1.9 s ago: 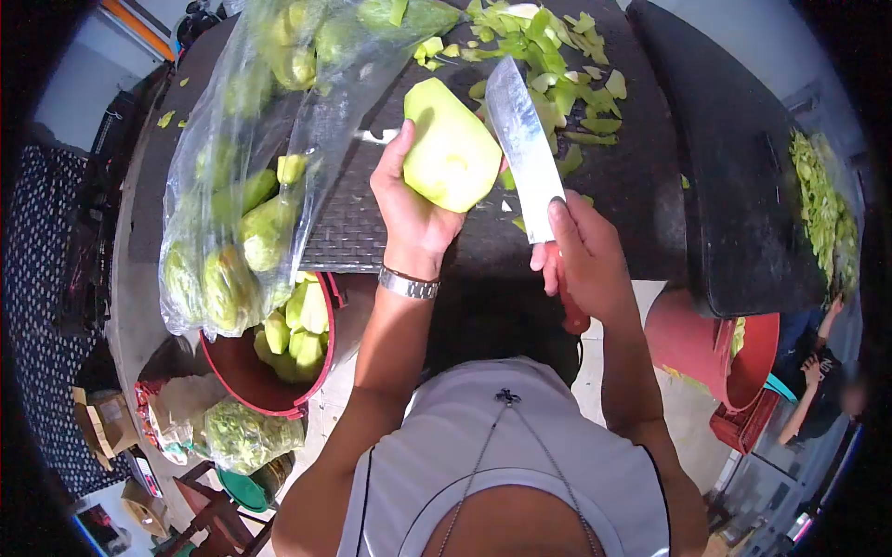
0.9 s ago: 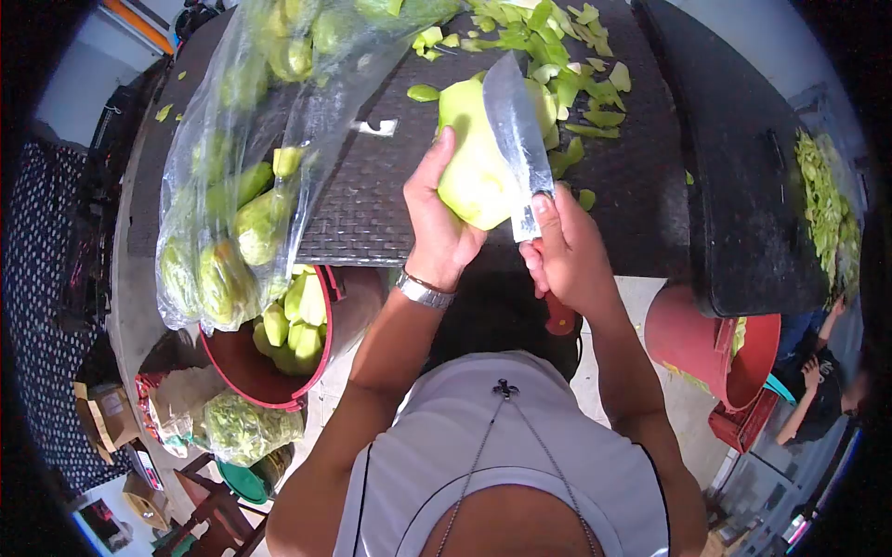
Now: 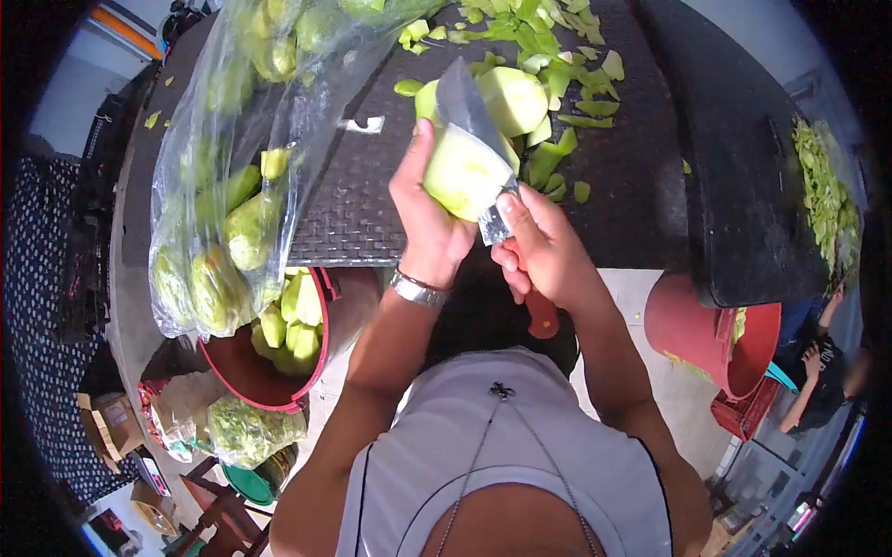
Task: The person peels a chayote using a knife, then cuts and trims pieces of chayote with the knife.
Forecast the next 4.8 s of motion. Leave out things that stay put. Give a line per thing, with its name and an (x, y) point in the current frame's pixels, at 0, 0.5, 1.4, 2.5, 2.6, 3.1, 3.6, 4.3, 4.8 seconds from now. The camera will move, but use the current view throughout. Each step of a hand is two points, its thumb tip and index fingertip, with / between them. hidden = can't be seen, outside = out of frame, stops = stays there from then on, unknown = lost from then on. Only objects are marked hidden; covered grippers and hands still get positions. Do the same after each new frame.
large knife with red handle: (492, 178) (530, 150) (441, 202) (454, 176) (460, 163) (522, 98) (507, 193) (510, 202) (495, 215)
peeled chayote half: (460, 156) (444, 150) (445, 146) (455, 148) (450, 143) (395, 138) (413, 138) (444, 159) (435, 147)
left hand: (420, 123)/(458, 113) (371, 130)/(427, 101) (366, 137)/(441, 104) (373, 140)/(421, 101) (373, 133)/(420, 94) (338, 123)/(392, 92) (367, 125)/(400, 105) (404, 141)/(436, 122) (416, 131)/(443, 113)
right hand: (503, 201)/(496, 225) (532, 177)/(523, 183) (475, 238)/(505, 229) (492, 208)/(504, 198) (488, 198)/(499, 198) (536, 86)/(499, 140) (525, 217)/(512, 217) (520, 228)/(507, 238) (506, 236)/(492, 252)

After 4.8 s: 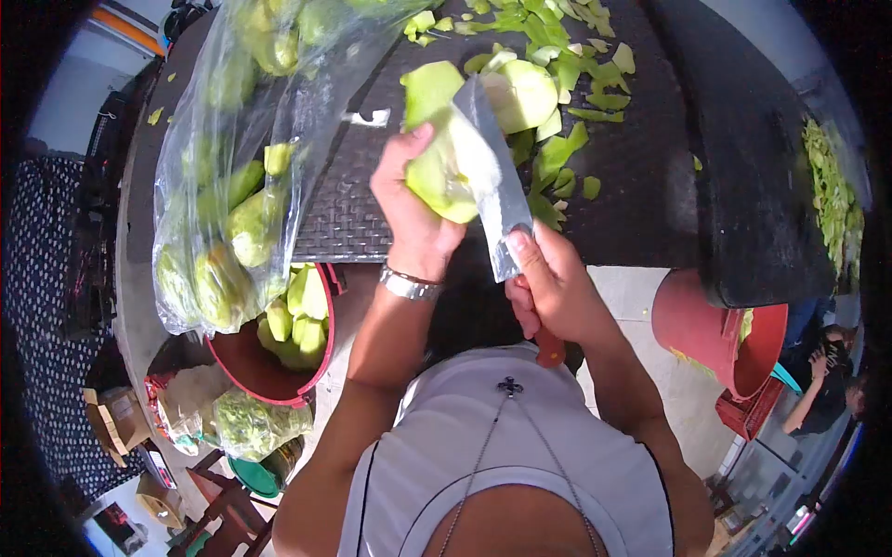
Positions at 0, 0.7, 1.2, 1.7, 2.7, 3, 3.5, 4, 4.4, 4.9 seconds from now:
large knife with red handle: (503, 212) (510, 204) (489, 188) (468, 214) (456, 211) (468, 185) (547, 165) (531, 201) (528, 195) (507, 205)
peeled chayote half: (442, 142) (449, 154) (438, 149) (447, 145) (457, 171) (466, 166) (453, 155) (455, 158) (462, 156) (466, 162)
left hand: (421, 126)/(450, 106) (415, 138)/(457, 108) (369, 129)/(438, 94) (369, 142)/(441, 102) (358, 155)/(448, 127) (424, 176)/(461, 121) (419, 144)/(453, 115) (414, 140)/(453, 119) (423, 156)/(449, 124) (430, 142)/(468, 122)
right hand: (515, 234)/(500, 250) (526, 202)/(504, 224) (503, 232)/(518, 228) (486, 251)/(512, 248) (493, 239)/(523, 224) (502, 222)/(523, 221) (586, 164)/(519, 224) (543, 215)/(536, 232) (539, 212)/(528, 231) (516, 225)/(499, 231)

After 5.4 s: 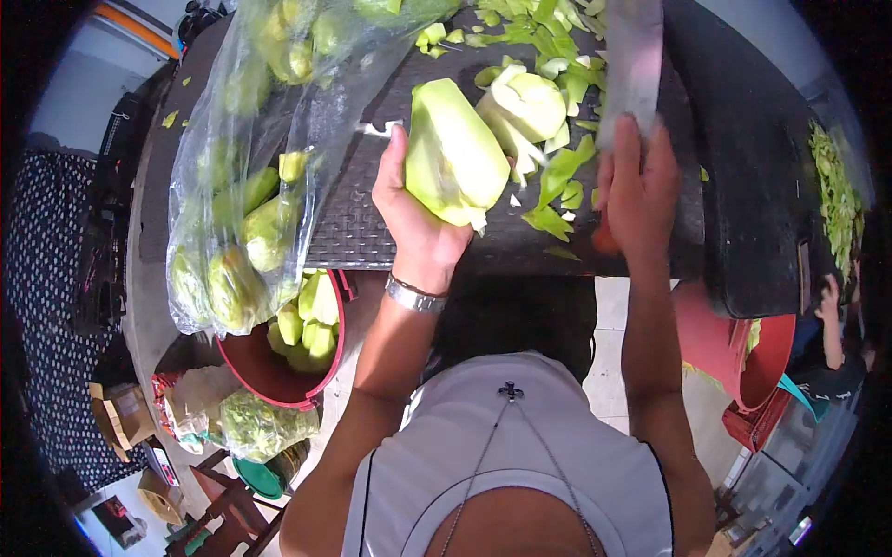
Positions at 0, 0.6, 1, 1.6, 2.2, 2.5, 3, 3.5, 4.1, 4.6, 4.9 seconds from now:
large knife with red handle: (630, 97) (537, 209) (539, 221) (540, 212) (514, 198) (579, 118) (482, 226) (486, 212) (582, 137) (487, 165) (545, 126)
peeled chayote half: (456, 153) (456, 152) (465, 153) (491, 185) (467, 160) (457, 152) (455, 146) (454, 151) (416, 140) (436, 147) (431, 147)
left hand: (391, 128)/(441, 109) (428, 147)/(455, 121) (447, 149)/(479, 129) (493, 182)/(513, 144) (425, 125)/(474, 115) (395, 124)/(453, 103) (382, 137)/(449, 100) (374, 143)/(434, 103) (410, 139)/(414, 98) (386, 124)/(440, 106) (396, 122)/(435, 103)
right hand: (611, 121)/(607, 127) (551, 241)/(552, 235) (554, 248)/(548, 247) (547, 231)/(524, 239) (532, 190)/(529, 231) (580, 152)/(573, 153) (507, 260)/(524, 253) (510, 251)/(526, 253) (604, 135)/(574, 188) (520, 197)/(530, 201) (548, 156)/(556, 193)

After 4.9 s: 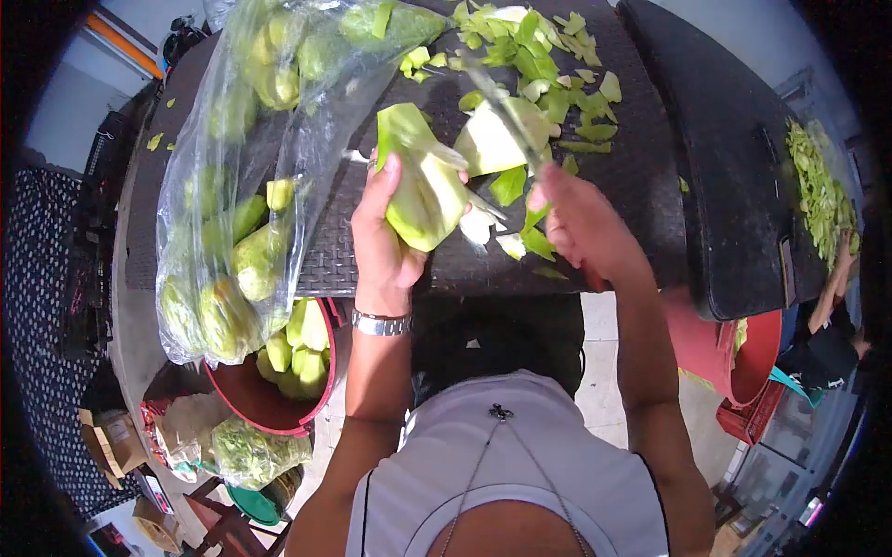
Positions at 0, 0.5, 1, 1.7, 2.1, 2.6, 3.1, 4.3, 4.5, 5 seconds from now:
large knife with red handle: (530, 150) (504, 93) (522, 233) (505, 254) (505, 257) (497, 245) (513, 252) (483, 281) (486, 276) (467, 250)
peeled chayote half: (421, 177) (440, 188) (426, 180) (446, 193) (460, 191) (436, 180) (446, 189) (418, 192) (429, 193) (459, 218)
left hand: (388, 153)/(424, 132) (406, 158)/(449, 144) (397, 186)/(426, 148) (432, 201)/(462, 164) (435, 197)/(472, 156) (401, 190)/(448, 134) (413, 200)/(459, 137) (345, 190)/(404, 138) (359, 194)/(423, 143) (403, 231)/(441, 172)
right hand: (534, 181)/(541, 215) (480, 109)/(516, 120) (537, 259)/(525, 258) (521, 275)/(515, 279) (518, 280)/(507, 295) (515, 265)/(500, 263) (538, 278)/(527, 285) (495, 305)/(515, 307) (493, 303)/(511, 295) (484, 277)/(510, 258)

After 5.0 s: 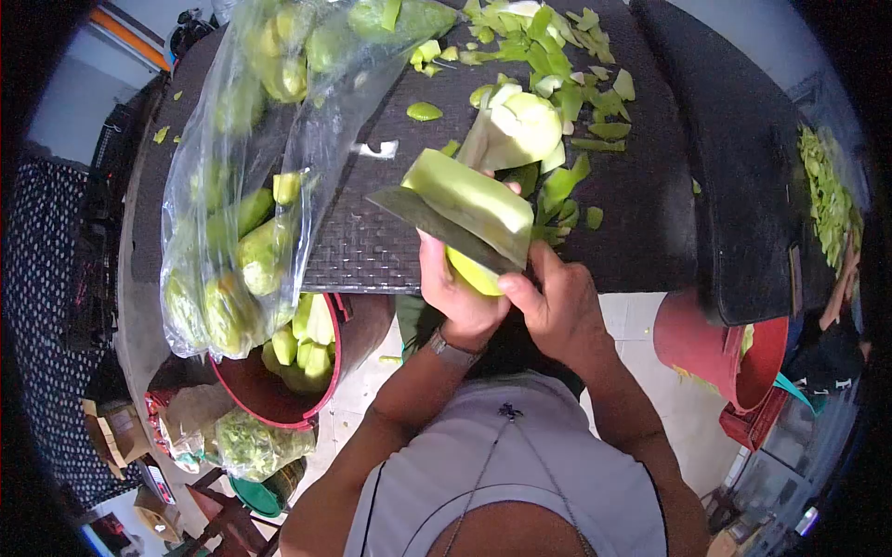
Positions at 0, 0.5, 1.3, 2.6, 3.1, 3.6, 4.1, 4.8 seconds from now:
large knife with red handle: (477, 248) (524, 198) (483, 241) (505, 154) (447, 104) (530, 156) (570, 239) (572, 241)
peeled chayote half: (470, 216) (452, 190) (437, 191) (464, 192) (459, 210) (314, 296) (311, 332) (311, 332)
peeled chayote half: (523, 130) (523, 130) (523, 130) (523, 130) (523, 130) (523, 130) (523, 130) (501, 81)
pale strip of chayote core: hidden hidden (448, 188) (475, 184) (485, 142) (482, 65) stops
left hand: (412, 229)/(451, 168) (474, 232)/(453, 156) (373, 195)/(433, 148) (400, 179)/(449, 147) (414, 181)/(466, 167) (295, 316)/(308, 254) (342, 380)/(331, 322) (511, 104)/(490, 55)
right hand: (494, 276)/(521, 257) (555, 197)/(523, 278) (504, 273)/(532, 271) (483, 223)/(521, 192) (487, 145)/(493, 131) (558, 202)/(581, 183) (595, 263)/(609, 238) (612, 280)/(624, 266)

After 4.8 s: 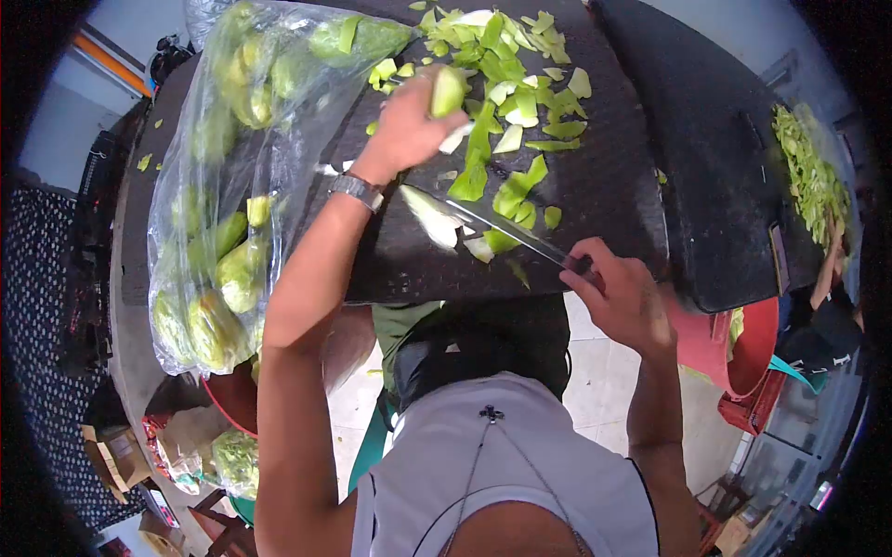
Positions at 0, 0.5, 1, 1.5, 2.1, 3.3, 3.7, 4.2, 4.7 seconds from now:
large knife with red handle: (527, 241) (497, 209) (544, 269) (522, 164) (452, 230) (557, 210) (517, 59) (509, 134) (455, 213)
peeled chayote half: (445, 93) (351, 89) (311, 147) (358, 163) (272, 188) (332, 220) (372, 233) (422, 215) (445, 240)
pile of green chayote peels: (516, 81) (498, 86) (496, 79) (504, 78) (486, 79) (481, 64) (488, 49) stops
left hand: (460, 114)/(440, 69) (327, 59)/(356, 53) (269, 112)/(329, 92) (314, 116)/(372, 110) (212, 164)/(287, 126) (307, 224)/(336, 151) (364, 232)/(394, 183) (438, 210)/(439, 173) (455, 233)/(461, 212)
right hand: (570, 276)/(582, 262) (543, 212)/(559, 206) (580, 264)/(606, 258) (557, 176)/(582, 178) (476, 237)/(505, 231) (575, 213)/(602, 203) (535, 65)/(557, 58) (519, 159)/(556, 150) (456, 242)/(507, 190)

